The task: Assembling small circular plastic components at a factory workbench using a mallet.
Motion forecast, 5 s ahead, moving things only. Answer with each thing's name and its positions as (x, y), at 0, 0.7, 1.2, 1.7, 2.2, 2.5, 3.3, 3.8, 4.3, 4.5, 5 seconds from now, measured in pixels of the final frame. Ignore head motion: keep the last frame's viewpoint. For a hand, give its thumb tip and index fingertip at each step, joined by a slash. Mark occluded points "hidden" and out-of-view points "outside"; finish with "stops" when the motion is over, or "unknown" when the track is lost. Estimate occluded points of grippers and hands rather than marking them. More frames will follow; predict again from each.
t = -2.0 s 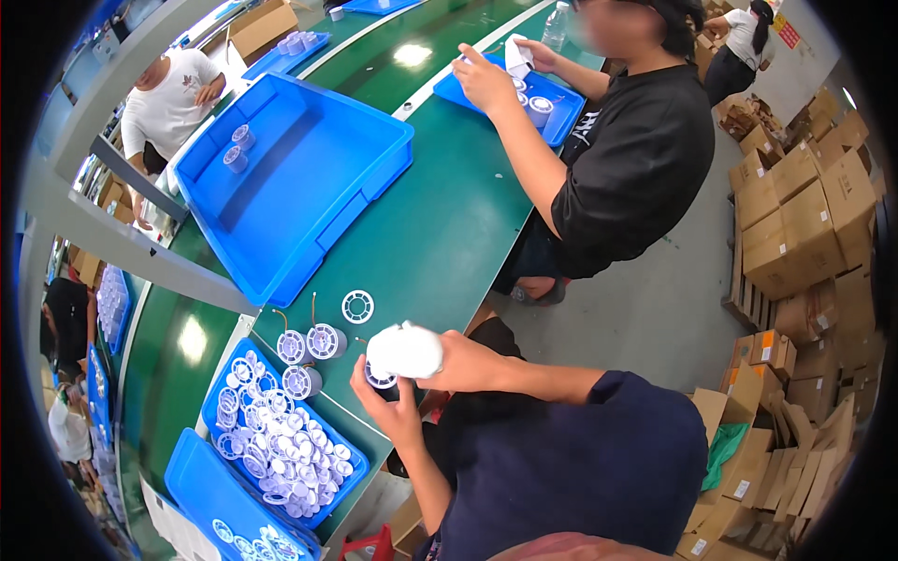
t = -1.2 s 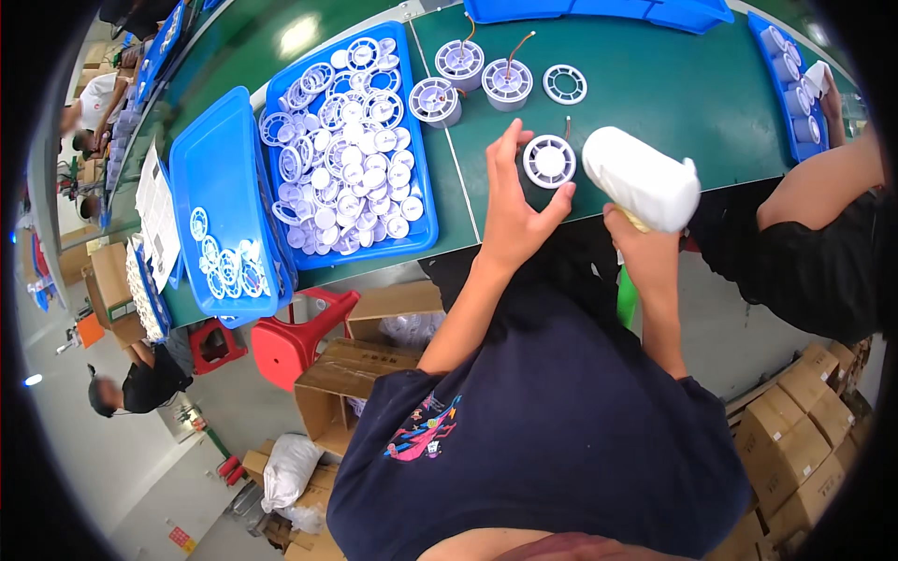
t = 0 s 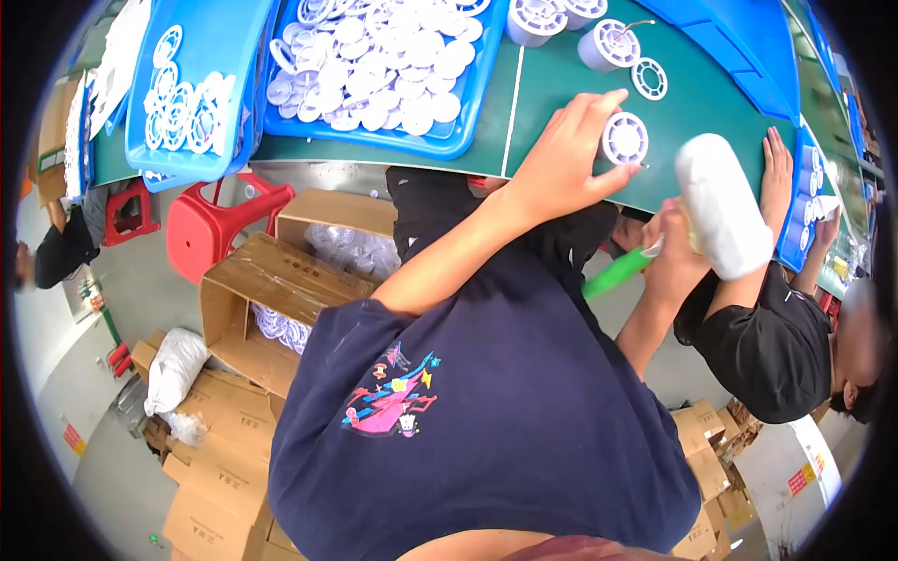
white-wrapped mallet with green handle: (706, 217) (676, 198) (690, 198) (703, 176) (721, 206) (687, 215) (686, 169) stops
white cylindrical housing with wire: (622, 140) (625, 144) (624, 147) (621, 146) (657, 154) (797, 185) stops
white cylindrical housing with wire: (609, 46) (609, 46) (609, 46) (609, 46) (609, 46) (609, 46) (613, 86) (598, 115) (595, 121) (604, 120) (594, 131)
small white plastic disc: hidden hidden hidden hidden hidden hidden hidden hidden hidden (525, 100) (604, 138)
left hand: (628, 171)/(624, 95) (628, 171)/(626, 96) (625, 175)/(619, 91) (622, 172)/(618, 90) (651, 173)/(644, 118) (631, 157)/(645, 127) (620, 107)/(604, 48) (605, 143)/(595, 68) (602, 145)/(597, 88) (600, 154)/(595, 95) (581, 152)/(595, 100)
right hand: (654, 200)/(664, 191) (633, 186)/(646, 176) (656, 184)/(660, 183) (663, 168)/(668, 161) (675, 195)/(681, 189) (639, 206)/(658, 177) (656, 186)/(667, 174) (451, 83)/(445, 62) (438, 74)/(464, 62) (519, 102)/(539, 98) (608, 147)/(614, 143)

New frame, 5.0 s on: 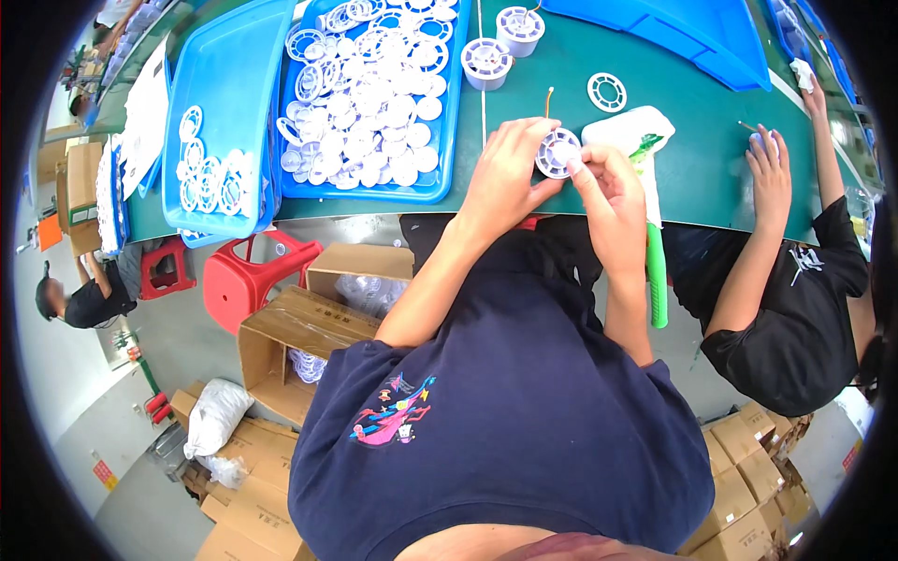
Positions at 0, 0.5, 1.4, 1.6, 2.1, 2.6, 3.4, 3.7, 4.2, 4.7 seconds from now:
white spoked plastic ring: (606, 93) (606, 93) (606, 93) (606, 93) (607, 89) (578, 78) (554, 141) stops
small white plastic disc: (570, 158) (567, 159) (575, 162) (574, 162) (550, 140) (548, 141) (553, 141) stops
left hand: (557, 176)/(555, 125) (562, 180)/(567, 130) (571, 189)/(566, 137) (572, 187)/(566, 137) (565, 168)/(540, 113) (563, 167)/(530, 99) (554, 169)/(535, 101) (557, 173)/(536, 103) (564, 179)/(541, 114) (564, 172)/(545, 117)
right hand: (575, 166)/(580, 161) (574, 166)/(581, 153) (579, 177)/(581, 161) (578, 178)/(582, 161) (603, 90)/(624, 78) (575, 99)/(579, 52) (550, 168)/(557, 110) (549, 169)/(557, 110) (621, 171)/(663, 143) (652, 177)/(664, 151)

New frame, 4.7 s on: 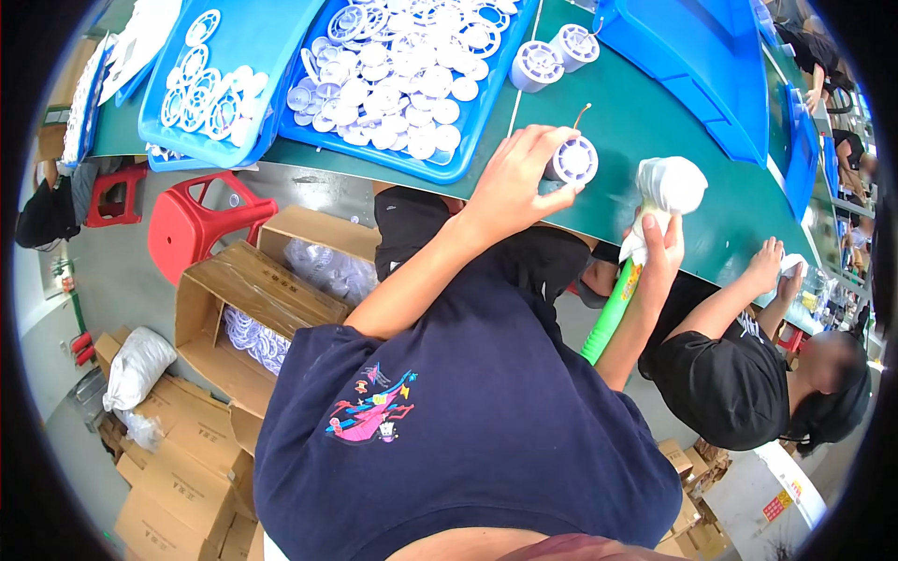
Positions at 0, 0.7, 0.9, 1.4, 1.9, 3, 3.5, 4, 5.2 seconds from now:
white-wrapped mallet with green handle: (659, 208) (637, 217) (636, 218) (650, 236) (637, 227) (626, 216) (664, 233) (641, 220) (665, 231)
white cylindrical housing with wire: (571, 161) (571, 161) (574, 163) (578, 162) (576, 161) (582, 158) (584, 162) (585, 162) (597, 163)
white spoked plastic ring: (575, 160) (574, 160) (576, 161) (578, 161) (577, 162) (582, 158) (587, 161) (588, 162) (599, 160)
small white plastic disc: (575, 160) (574, 160) (576, 161) (578, 161) (577, 162) (582, 158) (587, 161) (588, 162) (599, 160)
left hand: (573, 189)/(573, 134) (574, 191)/(576, 136) (579, 196)/(576, 130) (571, 190)/(572, 128) (571, 187)/(570, 125) (580, 188)/(574, 124) (585, 188)/(574, 123) (585, 189)/(576, 123) (598, 186)/(594, 137)
right hand: (649, 215)/(661, 195) (603, 213)/(610, 211) (611, 214)/(617, 213) (599, 219)/(605, 218) (598, 220)/(604, 219) (600, 215)/(605, 214) (606, 218)/(609, 213) (602, 212)/(606, 210) (633, 220)/(630, 219)

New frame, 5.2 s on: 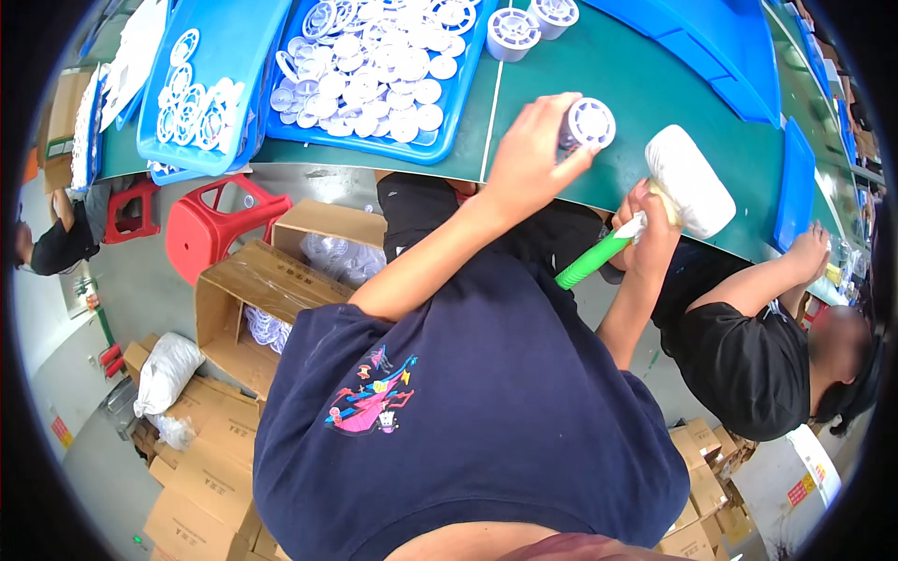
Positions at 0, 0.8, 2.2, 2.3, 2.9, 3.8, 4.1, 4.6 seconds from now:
white-wrapped mallet with green handle: (673, 196) (593, 115) (611, 93) stops
white cylindrical housing with wire: (586, 126) (775, 194) (775, 194) (775, 194) hidden hidden hidden hidden
white cylindrical housing with wire: (512, 35) (532, 41) (535, 58) (538, 59) (537, 67) (540, 63) (538, 67) hidden
white spoked plastic ring: (591, 123) (673, 148) hidden hidden hidden hidden hidden hidden
small white plastic disc: (591, 123) (673, 148) hidden hidden hidden hidden hidden hidden
left hand: (596, 153)/(585, 100) (536, 57)/(524, 15) (552, 80)/(516, 34) (553, 80)/(519, 34) (549, 89)/(521, 38) (554, 87)/(525, 38) (552, 88)/(522, 42) (551, 85)/(523, 32)
right hand: (638, 187)/(636, 186) (588, 164)/(617, 126) (393, 68)/(407, 52) (393, 66)/(405, 53) (552, 74)/(560, 59) (551, 73)/(552, 56) (511, 40)/(515, 27) outside

